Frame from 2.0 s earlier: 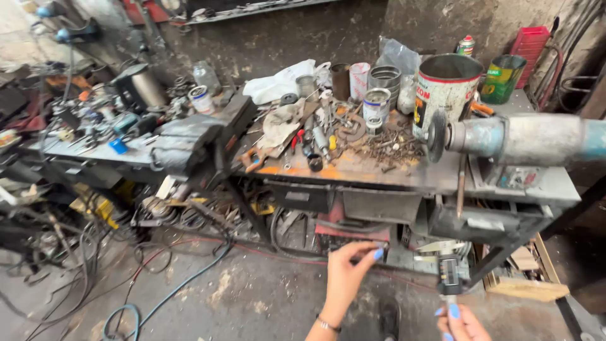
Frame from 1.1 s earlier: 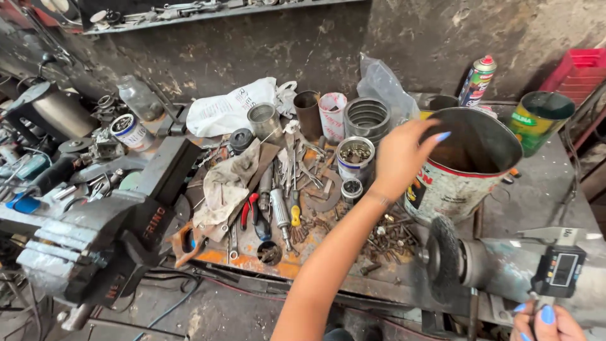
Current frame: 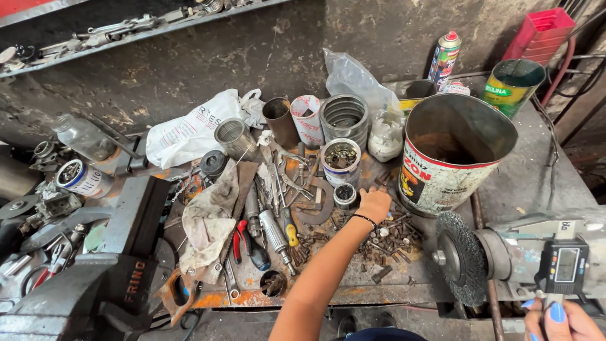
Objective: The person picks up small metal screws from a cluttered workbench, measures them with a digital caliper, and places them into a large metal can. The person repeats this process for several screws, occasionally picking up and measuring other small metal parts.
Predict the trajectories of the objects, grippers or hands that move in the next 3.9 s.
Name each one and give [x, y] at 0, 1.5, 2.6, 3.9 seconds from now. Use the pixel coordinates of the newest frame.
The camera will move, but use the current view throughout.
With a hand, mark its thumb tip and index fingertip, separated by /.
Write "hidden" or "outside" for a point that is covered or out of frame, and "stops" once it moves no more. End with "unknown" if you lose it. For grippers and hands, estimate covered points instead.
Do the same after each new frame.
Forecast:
digital caliper: [562, 266] [427, 212] [413, 230] [415, 228]
rusty bolt: hidden [349, 233] [370, 242] [369, 254]
left hand: [382, 209]/[383, 207] [355, 240]/[352, 222] [371, 253]/[365, 241] [366, 267]/[362, 243]
right hand: [550, 311]/[529, 308] [435, 255]/[445, 245] [430, 265]/[441, 259] [431, 258]/[470, 252]

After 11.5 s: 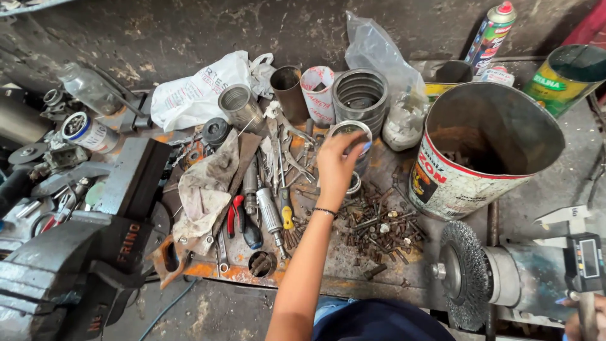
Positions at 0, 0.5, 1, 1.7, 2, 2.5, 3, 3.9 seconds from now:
digital caliper: hidden hidden [578, 263] [516, 250] [490, 239] [415, 223] [402, 218] [399, 220]
brass-colored bolt: hidden hidden hidden [375, 202] [364, 208] [353, 210] [344, 213] hidden
left hand: [370, 146]/[370, 133] [480, 101]/[486, 81] [391, 222]/[392, 214] [370, 208]/[377, 206] [366, 220]/[368, 206] [348, 215]/[349, 203] [340, 217]/[340, 202] [315, 218]/[321, 208]

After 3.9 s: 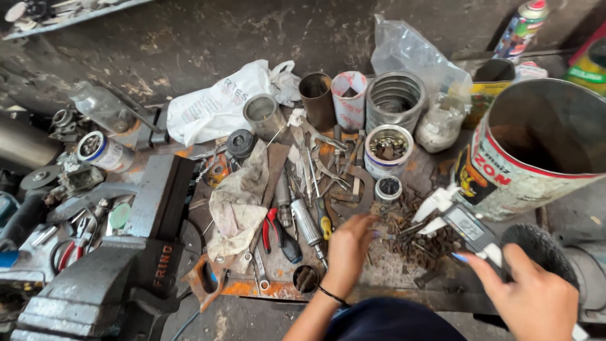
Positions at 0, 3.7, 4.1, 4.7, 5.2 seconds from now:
digital caliper: [468, 226] hidden outside [533, 236] [526, 235]
gray steel bolt: hidden hidden [453, 203] [465, 217] [481, 225]
left hand: [376, 231]/[381, 219] [443, 214]/[434, 209] [443, 207]/[443, 203] [464, 219]/[468, 222] [469, 220]/[472, 215]

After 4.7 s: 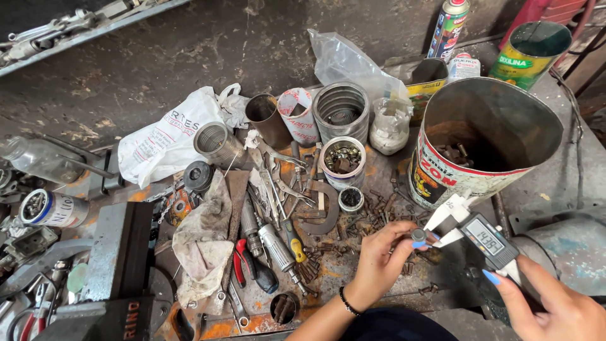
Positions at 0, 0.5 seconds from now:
gray steel bolt: [418, 236] [432, 243]
right hand: [505, 273]/[514, 256] [490, 262]/[516, 264]

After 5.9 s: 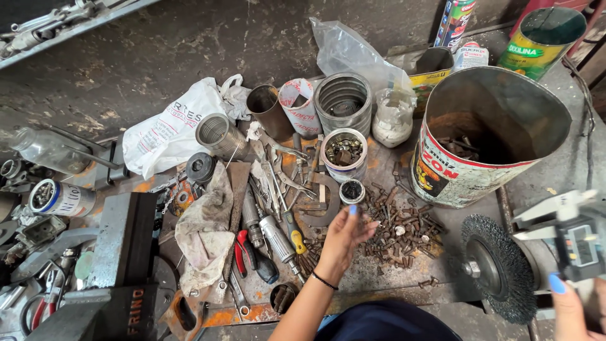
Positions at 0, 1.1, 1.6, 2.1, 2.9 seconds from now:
digital caliper: [580, 247] [492, 257] [479, 252] [478, 255] [476, 256]
dark round-headed bolt: hidden [411, 255] [428, 261] [427, 266] [425, 268]
left hand: [358, 215]/[360, 214] [408, 251]/[415, 238] [420, 260]/[422, 250] [418, 262]/[420, 253] [418, 265]/[418, 249]
right hand: [549, 282]/[584, 276] [492, 289]/[508, 277] [479, 276]/[513, 285] [473, 277]/[535, 308] [472, 279]/[535, 309]

